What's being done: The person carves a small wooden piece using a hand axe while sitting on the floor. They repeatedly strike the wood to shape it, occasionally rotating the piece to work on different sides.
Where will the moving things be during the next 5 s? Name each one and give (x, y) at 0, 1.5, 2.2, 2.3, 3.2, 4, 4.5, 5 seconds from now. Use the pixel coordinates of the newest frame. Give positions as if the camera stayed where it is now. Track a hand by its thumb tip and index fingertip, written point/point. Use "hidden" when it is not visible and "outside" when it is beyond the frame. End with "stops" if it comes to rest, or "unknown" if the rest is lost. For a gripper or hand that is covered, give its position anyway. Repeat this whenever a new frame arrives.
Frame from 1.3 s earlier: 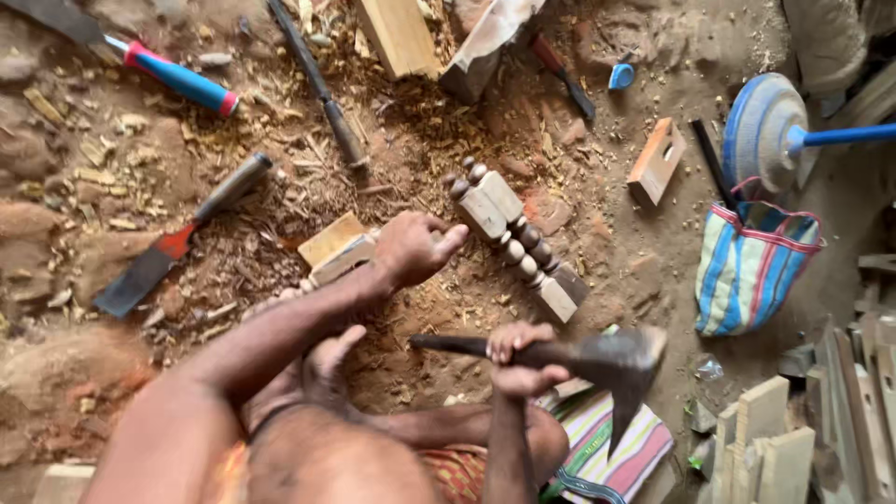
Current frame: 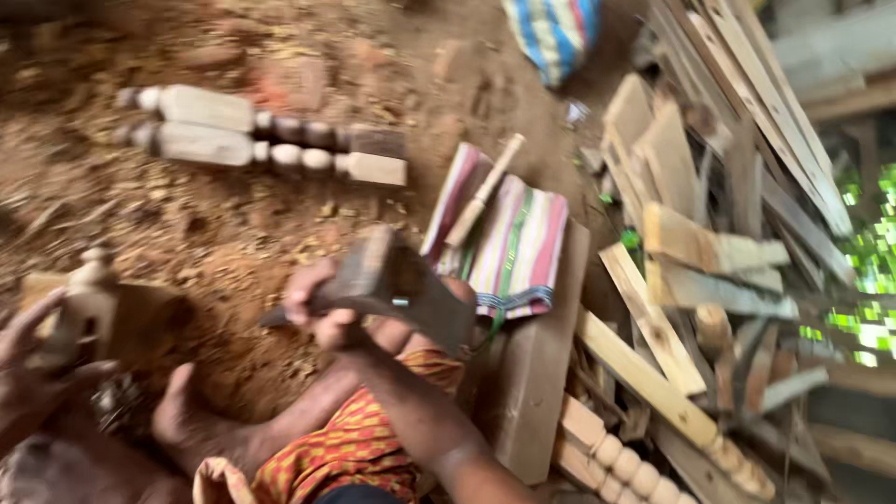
hand axe with dark handle: (357, 287) (386, 257) (407, 253) (402, 259) (392, 278) (407, 285) (408, 270) (406, 271)
narrow chisel with wooden handle: hidden hidden (61, 342) (54, 337) (8, 398) (46, 259) (110, 223) (128, 227)
turned wooden leg with mortise slots: (84, 329) (92, 342) (67, 354) (78, 373) (65, 379) outside stops
left hand: (142, 370)/(108, 304) (253, 405)/(225, 355) (128, 357)/(76, 317) (112, 349)/(76, 324) (125, 331)/(72, 317) (121, 245)/(100, 252) (165, 219)/(144, 212) (177, 221)/(149, 218)
right hand: (347, 324)/(304, 297) (378, 289)/(333, 271) (401, 291)/(346, 265) (404, 288)/(349, 264) (394, 308)/(341, 276) (418, 310)/(357, 279) (427, 295)/(361, 269) (416, 300)/(354, 270)

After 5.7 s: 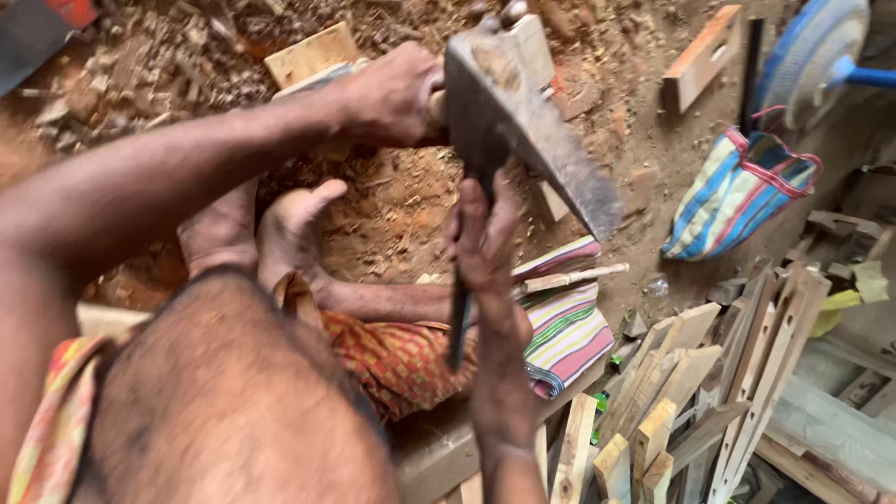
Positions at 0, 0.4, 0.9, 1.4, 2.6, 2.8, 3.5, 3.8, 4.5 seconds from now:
hand axe with dark handle: (483, 161) (795, 373) (529, 191) (514, 175) (545, 304) (551, 298) (564, 297) (568, 293) (478, 161)
narrow chisel with wooden handle: (437, 108) (435, 111) (418, 109) (327, 163) (390, 77) (423, 90) (451, 76) (454, 69) (423, 104)
left hand: (459, 128)/(460, 114) (449, 147)/(429, 131) (430, 146)/(419, 130) (380, 178)/(358, 166) (436, 119)/(396, 92) (457, 131)/(426, 101) (488, 116)/(458, 101) (480, 107)/(455, 92) (450, 146)/(467, 93)
right hand: (474, 192)/(466, 188) (841, 447)/(848, 341) (516, 225)/(483, 219) (504, 216)/(478, 202) (531, 320)/(518, 258) (535, 319)/(520, 256) (554, 317)/(535, 254) (553, 312)/(533, 249) (457, 188)/(480, 170)

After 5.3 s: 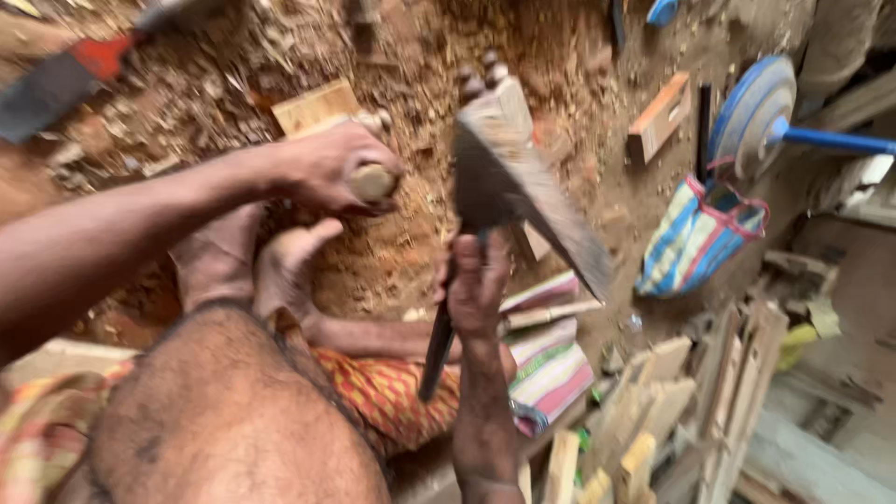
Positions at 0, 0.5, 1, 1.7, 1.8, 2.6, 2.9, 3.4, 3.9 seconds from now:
hand axe with dark handle: (483, 210) (459, 191) (504, 201) (536, 237) (537, 243) (517, 304) (512, 318) stops
narrow chisel with wooden handle: (370, 182) (388, 164) (406, 148) (420, 136) (380, 148) (430, 120) (435, 99) (338, 113) (183, 111)
turned wooden leg with mortise slots: (227, 161) (227, 161) (227, 161) (227, 161) (227, 161) (227, 161) (227, 161) (227, 161) (280, 150)
left hand: (404, 198)/(404, 184) (435, 175)/(448, 160) (426, 172)/(423, 164) (416, 149)/(428, 140) (414, 156)/(422, 152) (458, 130)/(469, 123) (439, 115)/(442, 106) (408, 134)/(407, 133) (298, 108)/(265, 64)
right hand: (480, 253)/(464, 249) (466, 219)/(470, 207) (471, 220)/(462, 210) (491, 206)/(496, 209) (502, 219)/(503, 222) (489, 273)/(489, 270) (484, 283)/(483, 279) stops

